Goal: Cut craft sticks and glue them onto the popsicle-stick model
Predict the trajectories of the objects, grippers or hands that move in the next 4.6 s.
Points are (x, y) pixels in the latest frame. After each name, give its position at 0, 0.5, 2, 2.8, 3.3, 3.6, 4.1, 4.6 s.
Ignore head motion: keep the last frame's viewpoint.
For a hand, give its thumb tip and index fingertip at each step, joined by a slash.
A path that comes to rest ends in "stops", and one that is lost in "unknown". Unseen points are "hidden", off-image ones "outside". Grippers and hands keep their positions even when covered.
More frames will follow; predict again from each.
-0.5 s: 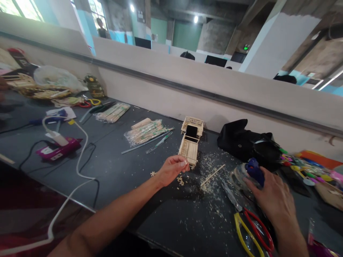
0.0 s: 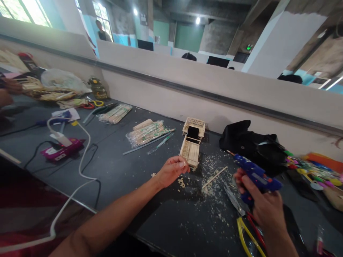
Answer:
blue hot glue gun: (256, 176) (226, 188) (219, 189) (224, 189) (268, 176) (256, 171) (260, 176) (260, 176)
small wooden craft stick piece: (185, 163) (188, 168) (190, 172) (190, 170) (191, 168) (191, 169) (193, 172) (197, 178)
left hand: (185, 164)/(185, 167) (189, 170)/(187, 173) (190, 172)/(189, 175) (190, 170)/(188, 174) (191, 170)/(188, 171) (192, 172)/(190, 171) (195, 176)/(191, 174) (198, 181)/(195, 179)
right hand: (242, 176)/(240, 173) (223, 190)/(212, 192) (212, 192)/(209, 201) (216, 192)/(209, 195) (253, 171)/(265, 175) (244, 172)/(258, 165) (225, 179)/(221, 173) (199, 181)/(196, 181)

